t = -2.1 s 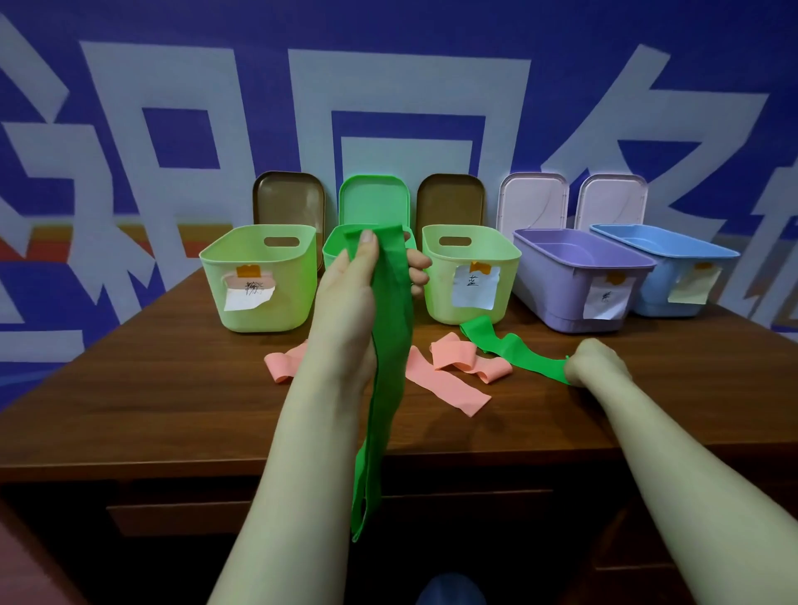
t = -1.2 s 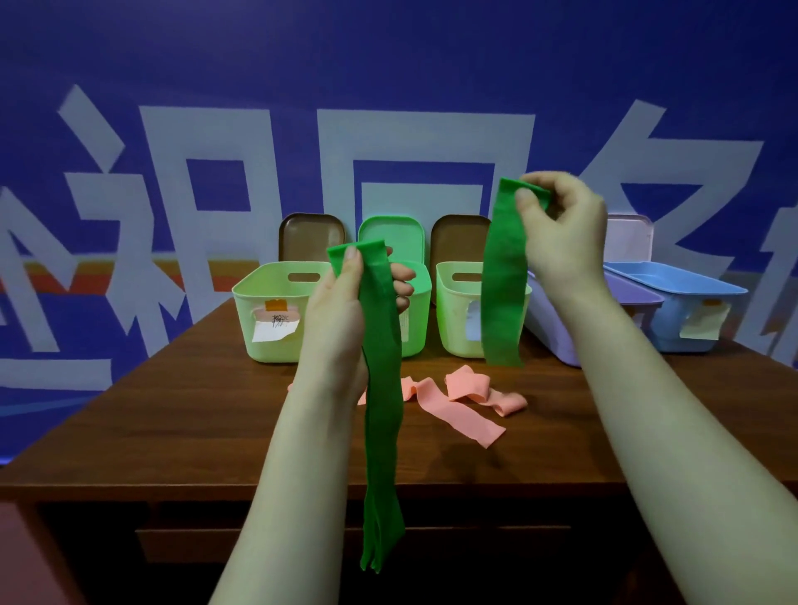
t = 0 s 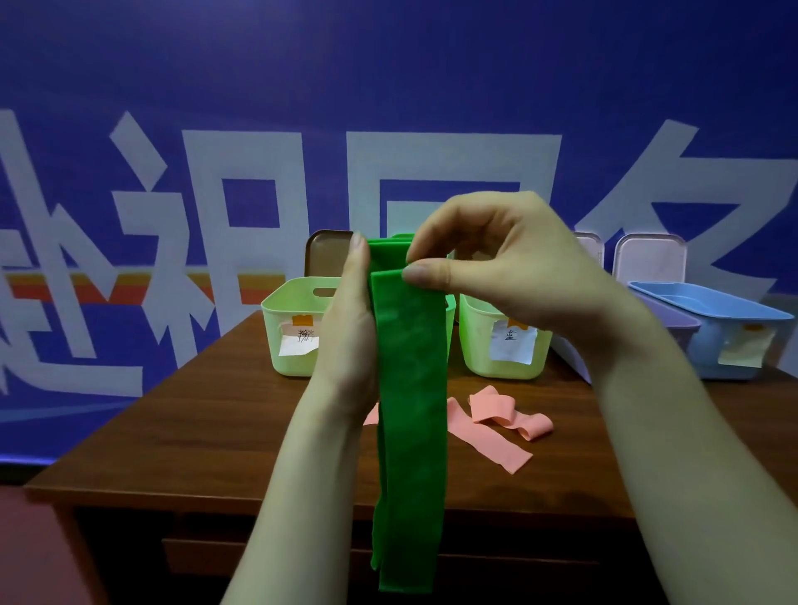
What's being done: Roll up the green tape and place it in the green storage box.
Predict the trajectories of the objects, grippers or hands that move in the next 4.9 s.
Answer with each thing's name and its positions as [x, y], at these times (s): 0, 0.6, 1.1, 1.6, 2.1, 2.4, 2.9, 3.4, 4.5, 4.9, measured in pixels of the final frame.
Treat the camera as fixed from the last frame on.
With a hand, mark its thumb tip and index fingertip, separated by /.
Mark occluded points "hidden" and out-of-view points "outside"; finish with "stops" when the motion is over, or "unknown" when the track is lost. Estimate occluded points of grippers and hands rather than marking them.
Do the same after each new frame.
bunch of green tape strips: [379, 405] [376, 426] [368, 488] [345, 534] [346, 529] [348, 527] [356, 476] [353, 412] [399, 417] [395, 411]
single green tape strip: [411, 424] outside outside outside outside outside [407, 591] [387, 450] [416, 411] hidden
left hand: [362, 238]/[435, 263] [336, 296]/[403, 318] [343, 338]/[409, 367] [318, 382]/[381, 405] [316, 385]/[377, 407] [319, 384]/[382, 409] [319, 331]/[380, 350] [325, 267]/[390, 289] [382, 268]/[449, 285] [379, 269]/[446, 303]
right hand: [408, 270]/[406, 257] [416, 392]/[415, 395] outside outside outside outside [405, 473]/[398, 475] [396, 303]/[385, 293] [410, 276]/[411, 275] [407, 283]/[397, 267]

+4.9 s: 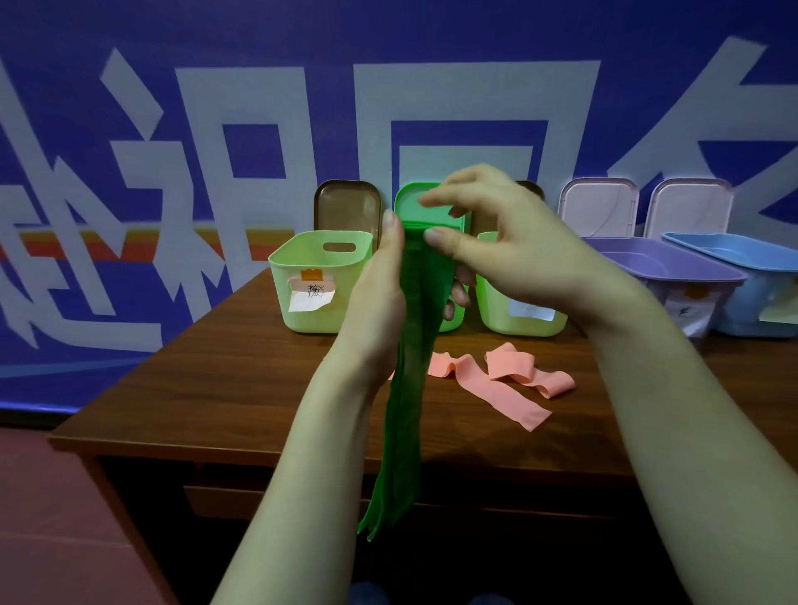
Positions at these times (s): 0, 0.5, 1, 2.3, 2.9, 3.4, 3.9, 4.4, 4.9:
bunch of green tape strips: [409, 368] [410, 371] [419, 355] [401, 337] [428, 318] [448, 337] [446, 349] [414, 354] [443, 347]
left hand: [390, 211]/[466, 250] [362, 214]/[467, 281] [373, 205]/[468, 244] [393, 231]/[396, 215] [396, 215]/[399, 173] [391, 189]/[413, 203] [414, 227]/[423, 228] [421, 244]/[417, 231] [424, 250]/[418, 219]
right hand: [422, 227]/[411, 208] [414, 225]/[398, 222] [416, 208]/[398, 213] [418, 234]/[407, 206] [435, 215]/[427, 174] [455, 228]/[434, 197] [459, 239]/[438, 216] [442, 232]/[422, 247] [447, 242]/[437, 216]

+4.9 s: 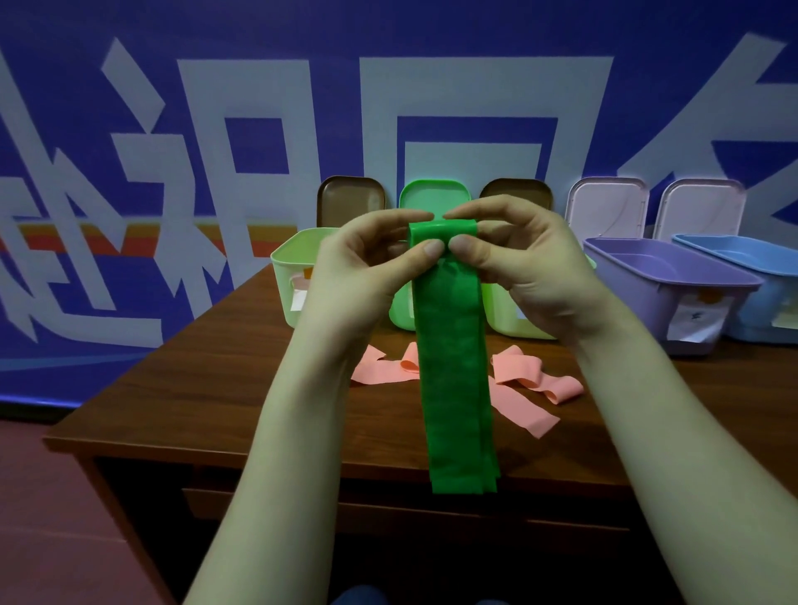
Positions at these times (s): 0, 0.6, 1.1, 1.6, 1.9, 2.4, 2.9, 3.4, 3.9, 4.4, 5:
bunch of green tape strips: [453, 353] [428, 352] [435, 328] [438, 316] [433, 305] [436, 313] [433, 312] [445, 290] [445, 295] [450, 296] [452, 283]
left hand: [434, 251]/[429, 219] [441, 232]/[451, 254] [440, 256]/[441, 219] [427, 264]/[414, 192] [432, 244]/[435, 196] [431, 215]/[433, 202] [437, 244]/[416, 211] [438, 264]/[426, 228] [440, 251]/[433, 244] [444, 274]/[433, 226] [443, 250]/[427, 234]
right hand: [459, 243]/[449, 216] [457, 266]/[454, 227] [465, 223]/[440, 203] [460, 247]/[450, 214] [451, 239]/[451, 202] [453, 260]/[459, 217] [465, 236]/[445, 226] [466, 259]/[459, 222] [458, 283]/[459, 228] [465, 273]/[441, 248] [469, 269]/[460, 226]

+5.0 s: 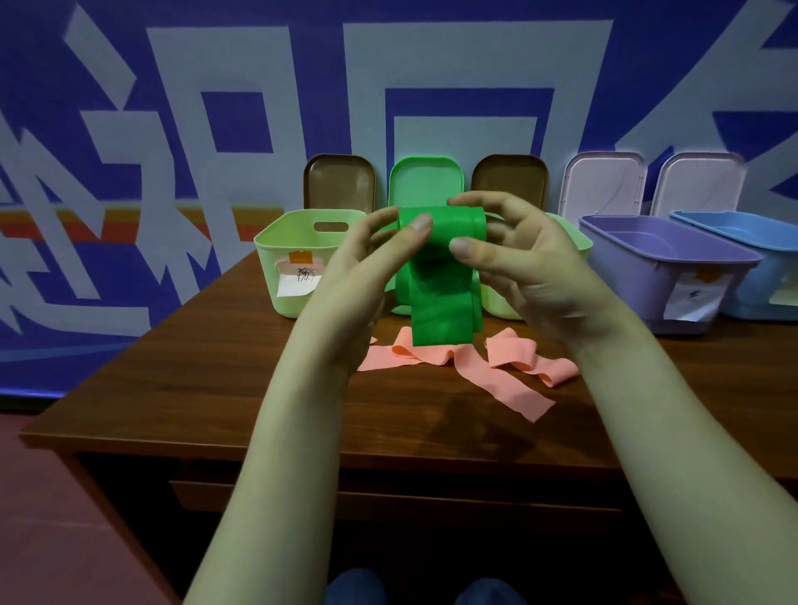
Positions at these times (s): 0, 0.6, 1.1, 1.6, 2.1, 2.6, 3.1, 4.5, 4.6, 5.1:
bunch of green tape strips: [441, 264] [432, 245] [438, 245] [444, 245] [444, 235] [427, 141] [404, 80] [420, 257] stops
left hand: [431, 229]/[415, 212] [426, 235]/[412, 211] [435, 281]/[418, 197] [432, 257]/[428, 212] [435, 247]/[432, 218] [421, 159]/[417, 140] [396, 90]/[398, 90] [414, 254]/[406, 266] [415, 252]/[407, 264] [414, 260]/[412, 271]
right hand: [459, 250]/[450, 203] [443, 274]/[434, 217] [466, 229]/[432, 225] [467, 256]/[454, 221] [458, 241]/[447, 220] [436, 150]/[431, 142] [411, 97]/[410, 92] [415, 264]/[423, 268] [414, 268]/[420, 269] [420, 265]/[422, 268]

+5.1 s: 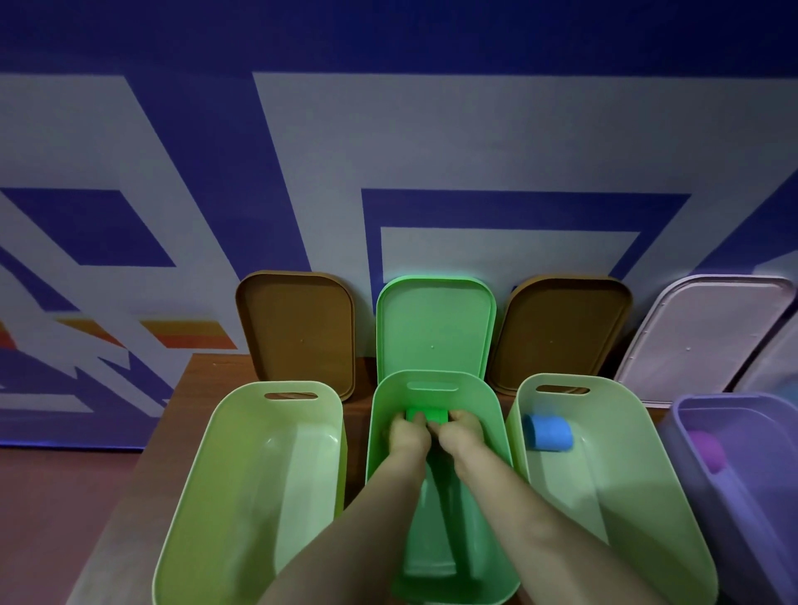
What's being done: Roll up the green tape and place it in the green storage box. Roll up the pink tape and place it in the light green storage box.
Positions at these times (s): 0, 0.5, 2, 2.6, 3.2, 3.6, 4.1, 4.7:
bunch of green tape strips: [428, 417] [426, 421] [427, 434] [427, 434] [427, 434] hidden hidden hidden
left hand: [416, 417]/[413, 418] [397, 414]/[405, 418] [415, 566]/[410, 514] outside outside outside outside outside
right hand: [425, 426]/[427, 419] [444, 412]/[443, 418] [485, 555]/[479, 514] outside outside outside outside outside

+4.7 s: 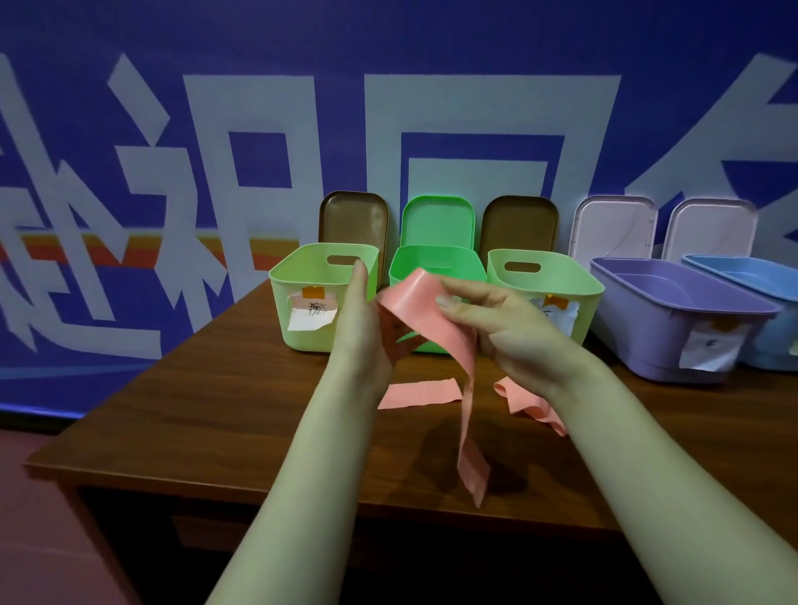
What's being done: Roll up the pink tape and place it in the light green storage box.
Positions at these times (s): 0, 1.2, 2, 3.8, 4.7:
pink tape strip: [464, 355] [403, 439] [388, 400] [285, 396] [210, 434]
pink tape strip: [527, 403] [528, 396] [487, 357] [342, 381] [268, 420]
left hand: [362, 264]/[419, 289] [414, 308]/[438, 311] [366, 256]/[388, 258] [326, 208]/[368, 219] [240, 284]/[280, 305]
right hand: [434, 301]/[423, 283] [538, 399]/[521, 377] [479, 266]/[475, 264] [331, 218]/[368, 193] [433, 379]/[433, 370]

